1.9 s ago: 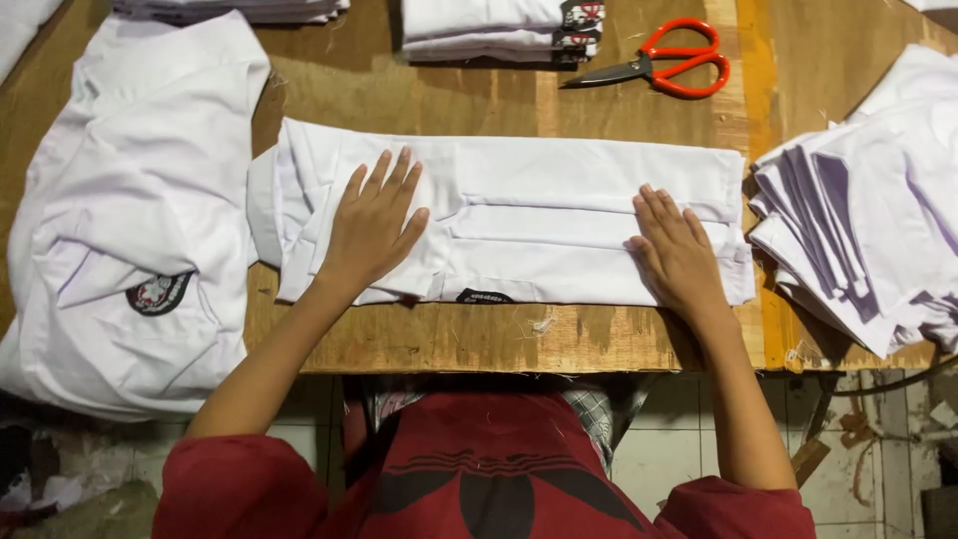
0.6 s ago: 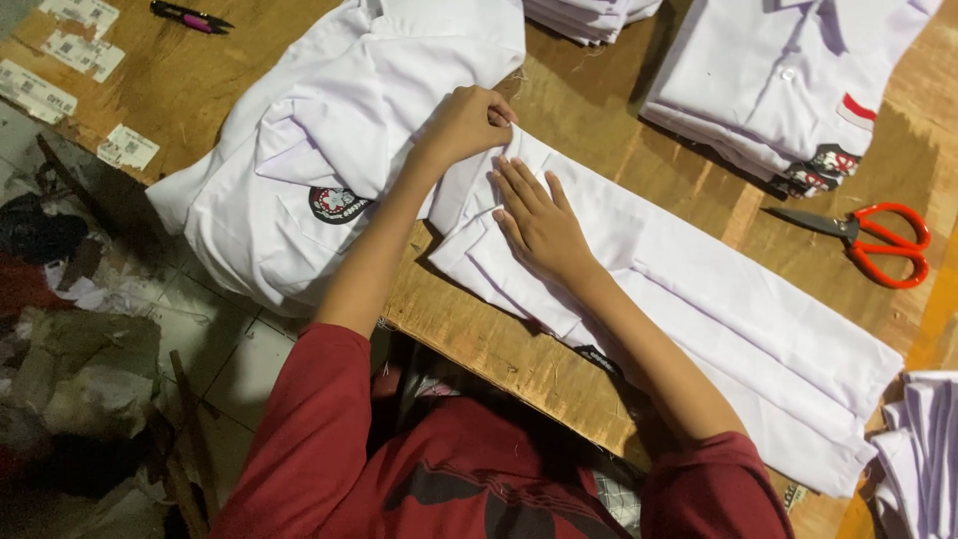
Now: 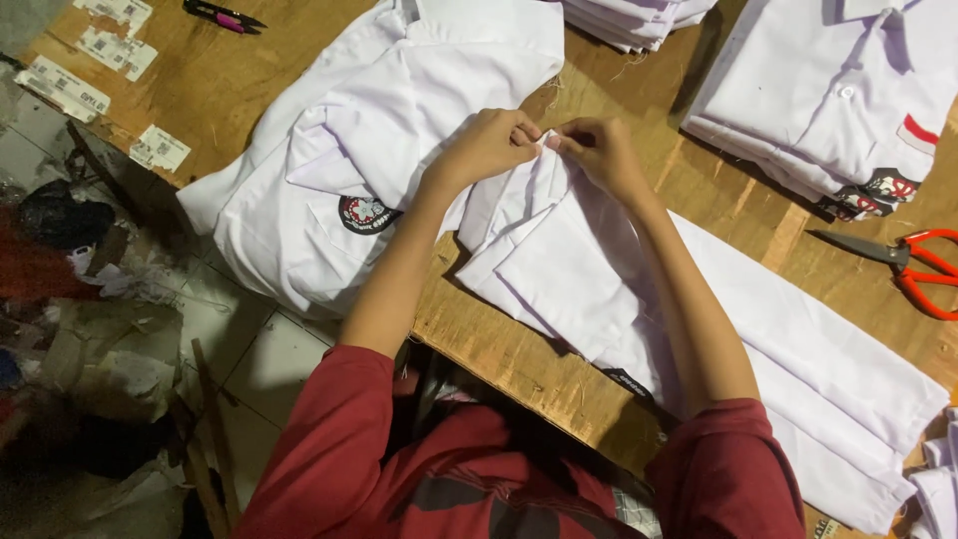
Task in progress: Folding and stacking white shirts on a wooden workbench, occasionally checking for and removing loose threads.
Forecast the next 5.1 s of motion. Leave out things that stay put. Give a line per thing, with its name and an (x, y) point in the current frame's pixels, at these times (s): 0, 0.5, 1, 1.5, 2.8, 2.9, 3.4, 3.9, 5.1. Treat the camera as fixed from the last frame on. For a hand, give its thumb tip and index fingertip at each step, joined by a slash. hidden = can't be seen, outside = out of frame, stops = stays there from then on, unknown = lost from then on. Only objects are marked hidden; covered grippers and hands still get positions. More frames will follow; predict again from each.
white button-up shirt with badge: (696, 332) (694, 340) (683, 325) (684, 329) (687, 328) (686, 326) (689, 323) (691, 323) (671, 317)
left hand: (537, 151)/(536, 135) (542, 119)/(536, 129) (539, 138)/(540, 122) (549, 136)/(548, 131) (596, 204)/(608, 163) (597, 205)/(606, 160) (646, 298)/(675, 262) (640, 282)/(660, 241) (770, 416)/(763, 381)
right hand: (545, 143)/(552, 135) (554, 133)/(561, 131) (523, 259)/(520, 208) (480, 313)/(455, 268) (706, 294)/(709, 251) (754, 307)/(765, 265) (671, 340)/(683, 295) (815, 394)/(830, 356) (853, 475)/(888, 470)

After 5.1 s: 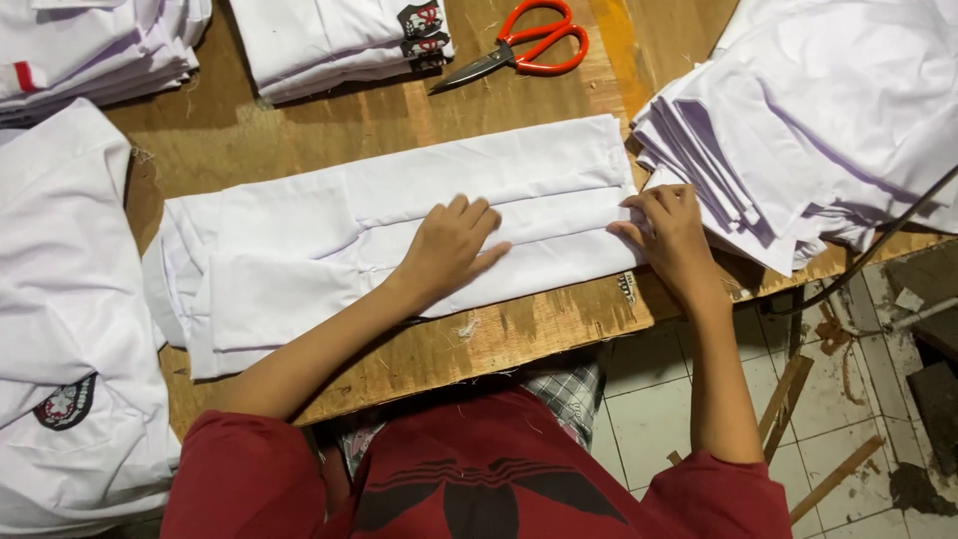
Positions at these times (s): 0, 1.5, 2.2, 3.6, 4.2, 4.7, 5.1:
white button-up shirt with badge: (397, 244) (403, 240) (406, 242) (363, 247) (358, 247) stops
left hand: (511, 248)/(492, 227) (574, 227)/(578, 187) (571, 152)/(582, 127) (554, 204)/(541, 170) (513, 193)/(512, 182) (549, 194)/(541, 182) (544, 171)/(532, 164)
right hand: (615, 228)/(625, 205) (657, 247)/(669, 242) (584, 249)/(667, 226) (526, 288)/(503, 272) (532, 292)/(521, 278) (549, 282)/(553, 244) (536, 286)/(543, 253)

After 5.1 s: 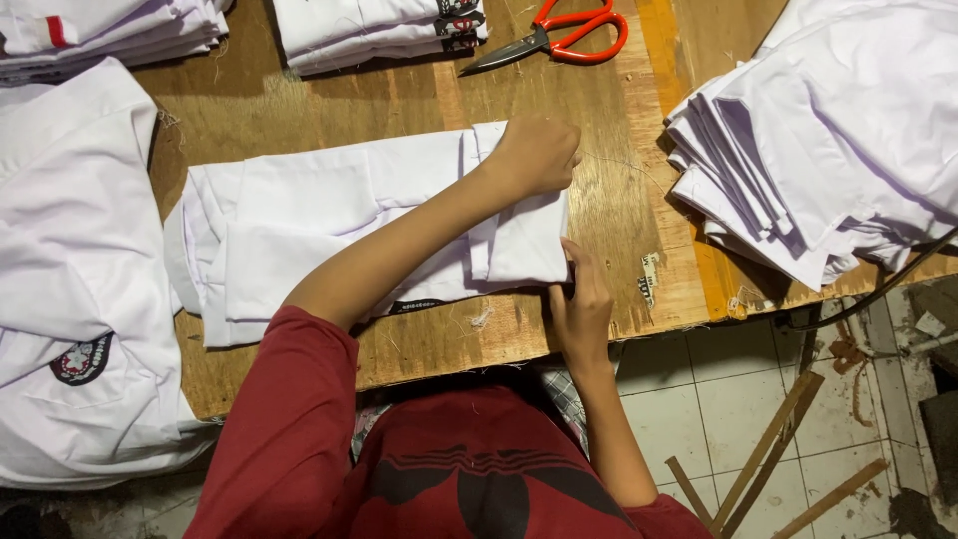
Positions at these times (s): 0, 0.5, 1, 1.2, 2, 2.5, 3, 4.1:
left hand: (572, 162)/(560, 154) (548, 175)/(525, 160) (509, 274)/(501, 209) (511, 275)/(502, 219) (504, 280)/(501, 245) (492, 149)/(477, 140) (490, 131)/(482, 140) (499, 177)/(489, 160)
right hand: (554, 279)/(565, 245) (596, 227)/(593, 209) (562, 198)/(569, 179) (555, 203)/(562, 173) (550, 183)/(568, 156) (494, 268)/(496, 218) (512, 305)/(495, 261) (537, 246)/(529, 231)

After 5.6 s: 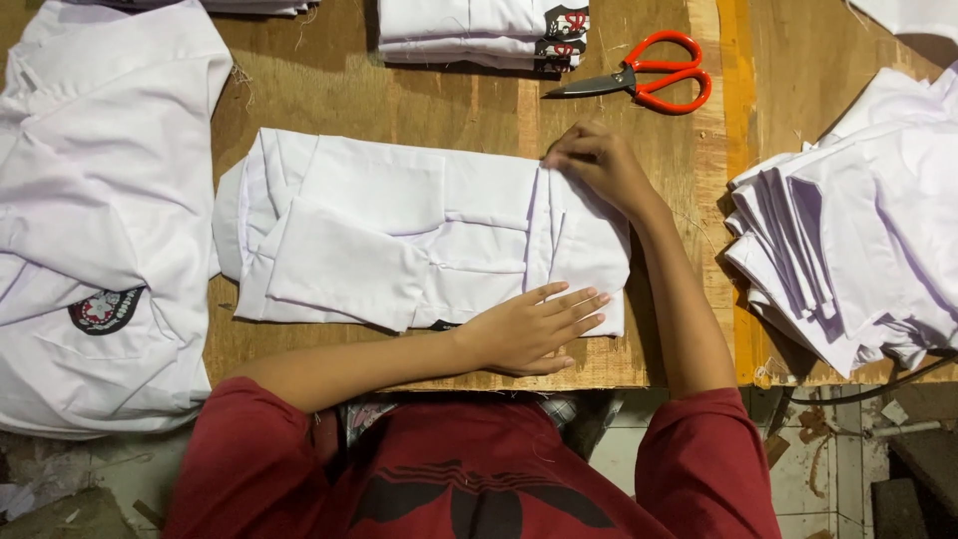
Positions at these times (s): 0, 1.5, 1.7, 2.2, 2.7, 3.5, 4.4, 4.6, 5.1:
left hand: (575, 363)/(607, 318) (575, 366)/(604, 316) (572, 363)/(606, 316) (570, 364)/(604, 318) (571, 367)/(602, 316) (569, 361)/(604, 318) (566, 228)/(599, 203) stops
right hand: (546, 158)/(545, 156) (564, 159)/(585, 116) (559, 196)/(572, 141) (614, 163)/(630, 125) (612, 149)/(632, 116) (580, 136)/(587, 145) (555, 299)/(544, 268) (527, 323)/(518, 282) (520, 323)/(522, 320)

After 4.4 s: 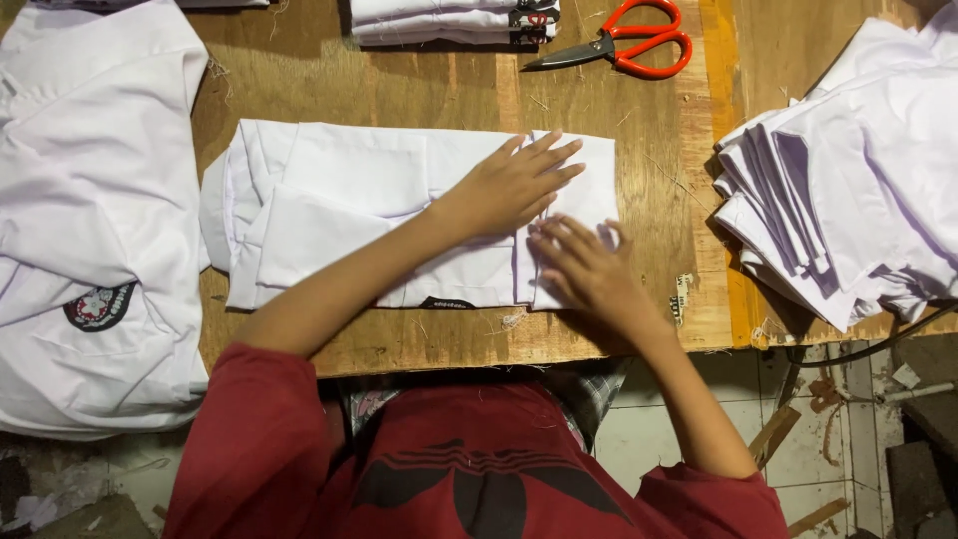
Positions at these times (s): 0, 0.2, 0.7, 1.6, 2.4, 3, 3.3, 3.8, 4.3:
white button-up shirt with badge: (412, 217) (413, 218) (415, 217) (419, 217) (413, 216) (473, 205) stops
left hand: (552, 198)/(582, 170) (555, 195)/(583, 171) (553, 194)/(582, 174) (556, 196)/(582, 173) (573, 161)/(573, 130) (658, 149)/(643, 128) (589, 180)/(605, 133) (474, 259)/(463, 177) (479, 276)/(475, 207)
right hand: (544, 269)/(532, 238) (518, 294)/(506, 254) (511, 295)/(513, 292) (506, 344)/(495, 322) (586, 273)/(618, 265) (664, 228)/(665, 193) (650, 203)/(654, 191) (630, 215)/(669, 178) (630, 214)/(689, 178)

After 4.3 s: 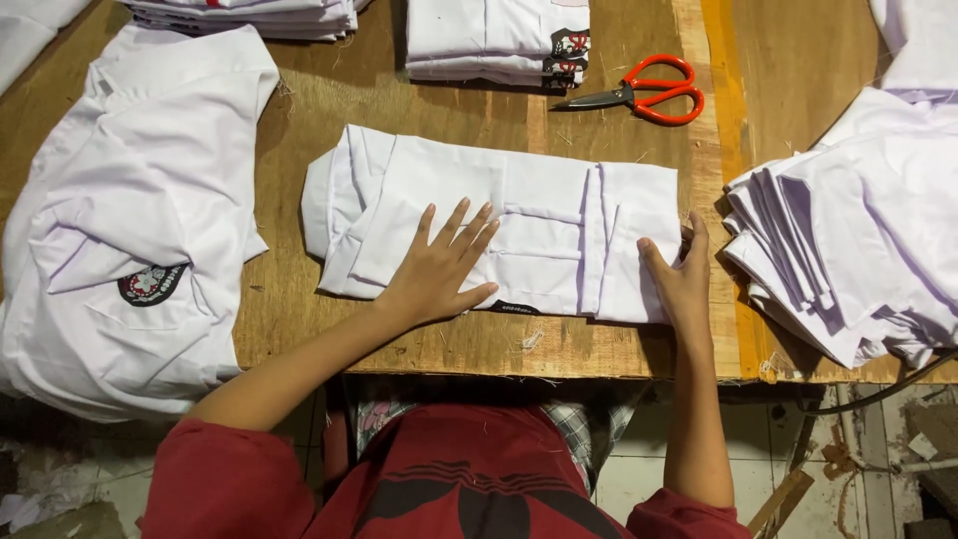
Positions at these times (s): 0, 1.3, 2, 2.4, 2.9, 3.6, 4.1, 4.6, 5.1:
white button-up shirt with badge: (497, 228) (503, 219) (439, 200) (436, 209) (438, 217) (446, 226) (436, 227) (449, 218) (495, 230)
left hand: (497, 286)/(498, 222) (593, 209)/(587, 158) (418, 174)/(420, 158) (388, 202)/(392, 184) (394, 221)/(369, 168) (392, 238)/(341, 170) (377, 256)/(348, 238) (374, 282)/(346, 259) (426, 157)/(435, 132)
right hand: (641, 241)/(697, 212) (663, 182)/(683, 161) (468, 206)/(456, 165) (521, 305)/(495, 232) (530, 313)/(481, 250) (533, 281)/(504, 242) (524, 254)/(519, 199) (504, 148)/(520, 142) (561, 314)/(563, 314)

